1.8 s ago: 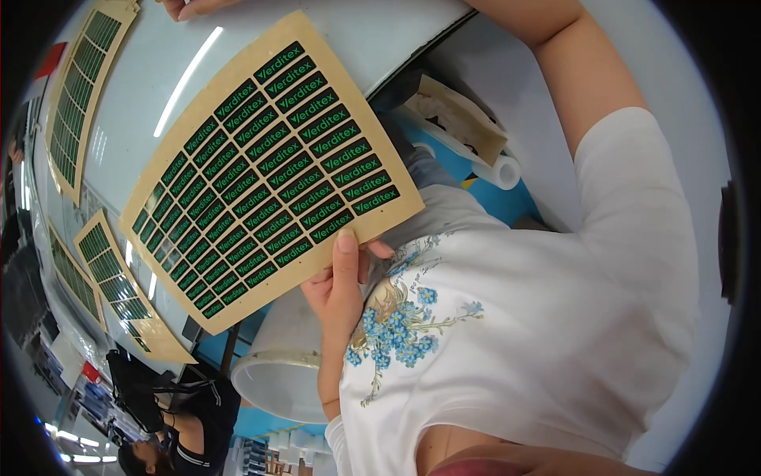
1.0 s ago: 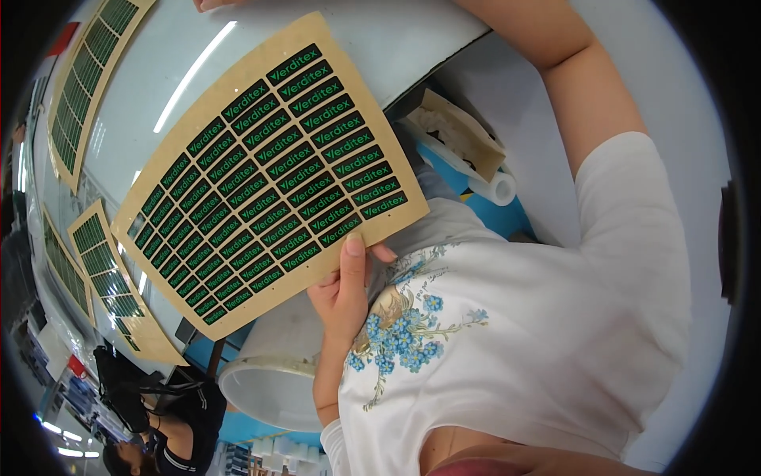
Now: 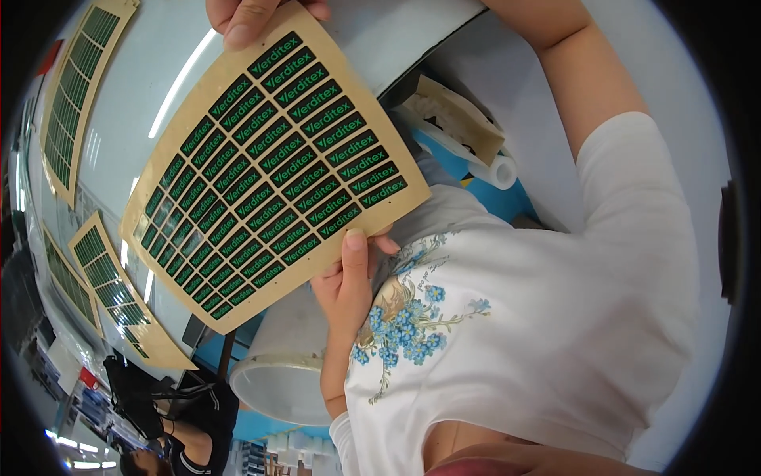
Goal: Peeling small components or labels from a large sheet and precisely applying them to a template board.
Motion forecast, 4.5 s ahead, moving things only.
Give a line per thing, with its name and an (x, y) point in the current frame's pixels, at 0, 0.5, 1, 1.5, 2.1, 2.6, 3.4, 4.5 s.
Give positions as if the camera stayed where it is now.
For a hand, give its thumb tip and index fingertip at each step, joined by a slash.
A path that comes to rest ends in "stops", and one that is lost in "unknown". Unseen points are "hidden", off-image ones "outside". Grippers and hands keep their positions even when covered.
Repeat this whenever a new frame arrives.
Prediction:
black and green Verditex label: (231, 96) (246, 87) (243, 86) (248, 85) (248, 89) (247, 87) (270, 82) (248, 97)
left hand: (347, 227)/(373, 221) (320, 242)/(368, 225) (319, 240)/(367, 223) (320, 243)/(368, 223) (328, 239)/(369, 227) (329, 237)/(370, 223) (351, 245)/(383, 228) (346, 242)/(385, 226)
right hand: (240, 54)/(277, 41) (261, 45)/(298, 28) (259, 43)/(303, 23) unknown

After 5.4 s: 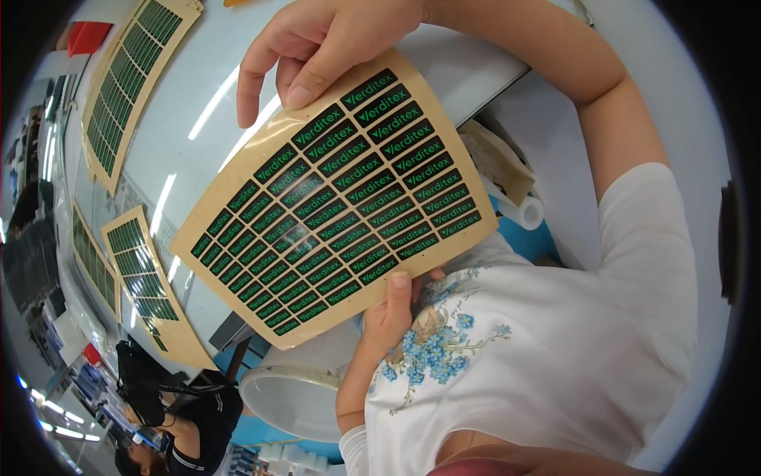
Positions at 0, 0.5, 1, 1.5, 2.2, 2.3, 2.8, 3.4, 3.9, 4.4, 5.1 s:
full tan sheet of Verditex labels: (331, 207) (330, 218) (330, 221) (333, 224) (329, 221) (333, 220) (331, 221) (333, 200) (327, 196) (327, 202) (335, 208)
black and green Verditex label: (317, 126) (324, 128) (335, 124) (338, 123) (327, 128) (331, 126) (329, 129) (329, 109) (310, 117) (305, 123) (321, 131)
left hand: (395, 273)/(426, 258) (414, 274)/(413, 253) (424, 272)/(424, 254) (425, 266)/(423, 252) (420, 271)/(418, 252) (417, 267)/(420, 256) (423, 273)/(421, 258) (425, 285)/(435, 269) (235, 140)/(231, 123) (258, 136)/(271, 131) (277, 139)/(289, 132)
right hand: (308, 105)/(266, 123) (298, 115)/(265, 129) (315, 113)/(283, 133) (311, 104)/(281, 126) (308, 106)/(293, 108) (310, 111)/(281, 131) (307, 106)/(277, 127) (312, 91)/(288, 110) (291, 95)/(266, 117) (274, 104)/(259, 104) (317, 150)/(303, 135)

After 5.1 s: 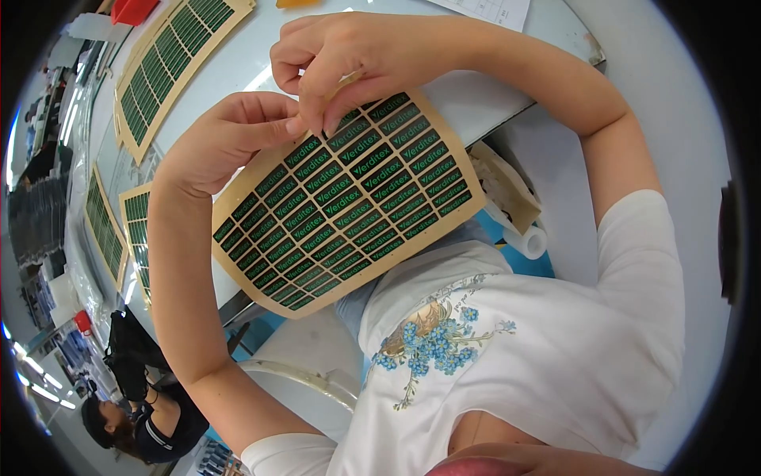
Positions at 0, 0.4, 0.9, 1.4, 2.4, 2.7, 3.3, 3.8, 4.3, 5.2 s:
partly used tan label sheet: (137, 236) (137, 236) (137, 236) (137, 236) (137, 236) (137, 236) (137, 236) (137, 236) (137, 236) (187, 312)
black and green Verditex label: (340, 119) (306, 49) (306, 82) (315, 95) hidden hidden hidden hidden hidden hidden
left hand: (302, 122)/(312, 121) (288, 96)/(280, 74) (318, 109)/(308, 107) (308, 120)/(303, 112) (341, 178)/(339, 160) (310, 228)/(312, 208) (290, 414)/(287, 416) (304, 397)/(306, 397) (242, 404)/(262, 392) (190, 342)/(209, 326)
right hand: (335, 134)/(325, 121) (307, 25)/(300, 37) (296, 57)/(297, 64) (310, 82)/(325, 91) (337, 93)/(357, 112) (334, 42)/(282, 33) (333, 3)/outside outside (243, 63)/(205, 61) (180, 310)/(178, 305)

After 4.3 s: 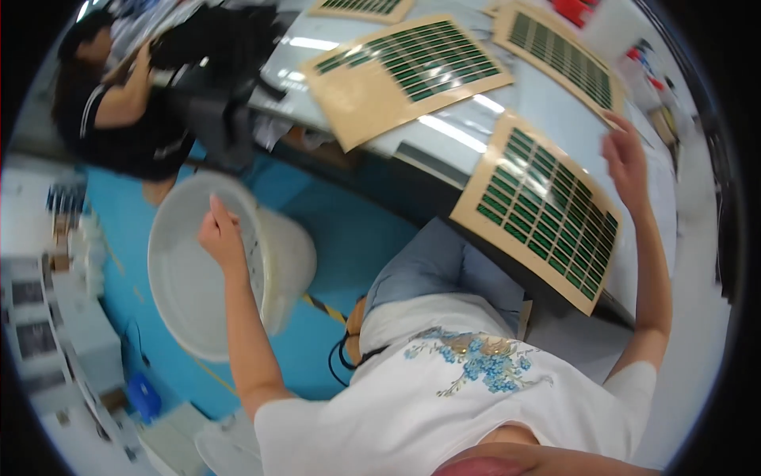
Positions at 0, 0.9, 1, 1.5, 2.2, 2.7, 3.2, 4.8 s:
partly used tan label sheet: (398, 74) (393, 108) (394, 105) (400, 93) (413, 81) (397, 54) stops
black and green Verditex label: hidden hidden hidden hidden hidden (437, 12) (539, 143) (599, 200)
left hand: (216, 201)/(236, 220) (321, 108)/(343, 128) (320, 102)/(338, 125) (316, 82)/(328, 93) (320, 63)/(331, 63) (307, 60)/(299, 55) (504, 156)/(516, 156) (580, 175)/(593, 182)
right hand: (603, 141)/(601, 114) (398, 94)/(397, 90) (385, 90)/(384, 86) (360, 70)/(362, 66) (333, 58)/(337, 57) (420, 2)/outside (534, 176)/(545, 165) (606, 202)/(604, 212)

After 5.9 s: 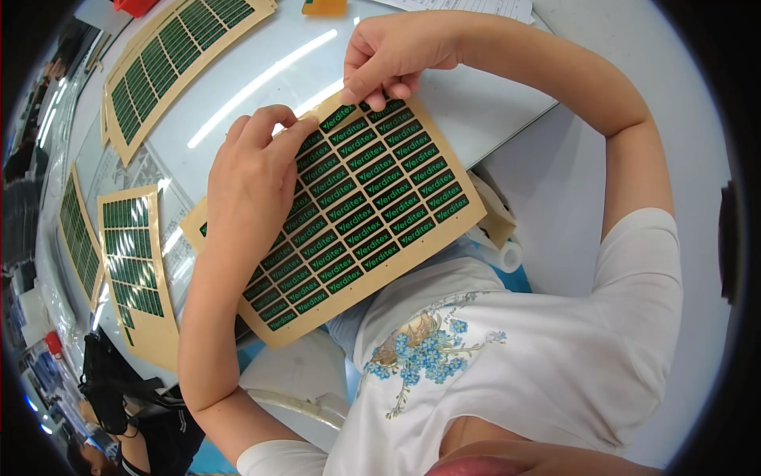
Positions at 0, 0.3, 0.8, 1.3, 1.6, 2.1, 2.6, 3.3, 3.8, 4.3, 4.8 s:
full tan sheet of Verditex labels: (340, 209) (340, 209) (340, 209) (340, 209) (340, 209) (340, 209) (336, 212) (329, 222) (326, 197) (321, 206) (329, 207)
left hand: (285, 156)/(311, 123) (285, 156)/(310, 124) (286, 160)/(319, 120) (295, 163)/(322, 120) (288, 158)/(316, 119) (256, 155)/(294, 111) (192, 165)/(208, 133) (195, 176)/(187, 197) (161, 200)/(175, 230) (155, 195)/(170, 234) (157, 193)/(171, 233)
right hand: (351, 97)/(368, 105) (353, 99)/(371, 105) (351, 101)/(371, 106) (377, 80)/(388, 95) (346, 52)/(355, 61) (367, 48)/(365, 49) (384, 75)/(384, 64) (379, 90)/(380, 74) (380, 61)/(390, 56) (372, 59)/(367, 60) (374, 59)/(370, 64)

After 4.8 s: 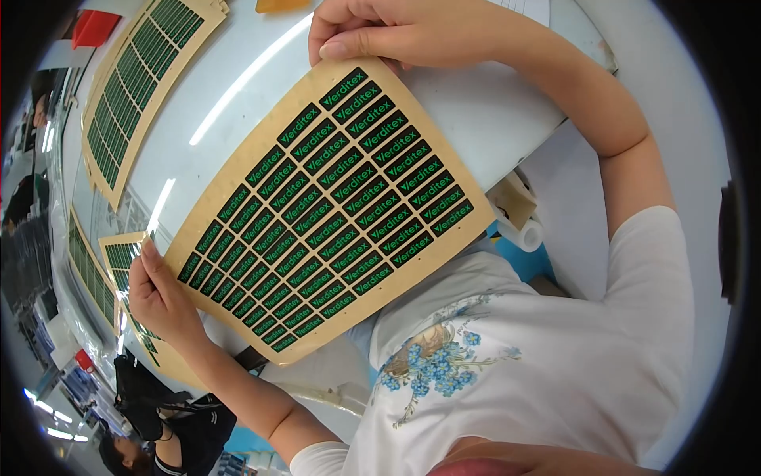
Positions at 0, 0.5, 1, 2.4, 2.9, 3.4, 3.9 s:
full tan sheet of Verditex labels: (321, 218) (320, 225) (321, 222) (300, 231) (313, 236) (305, 252) (305, 252)
black and green Verditex label: (298, 125) (285, 135) (286, 130) (271, 129) (287, 132) (275, 138) (281, 141)
left hand: (142, 242)/(167, 272) (141, 237)/(144, 234) (278, 143)/(278, 133) (286, 125)/(277, 124) (282, 101)/(278, 111) (244, 139)/(246, 119) (268, 172)/(262, 152)
right hand: (333, 53)/(333, 57) (313, 57)/(308, 61) (302, 60)/(296, 66) (315, 102)/(318, 85) (323, 110)/(331, 96) (297, 108)/(326, 99) (296, 112)/(328, 108)

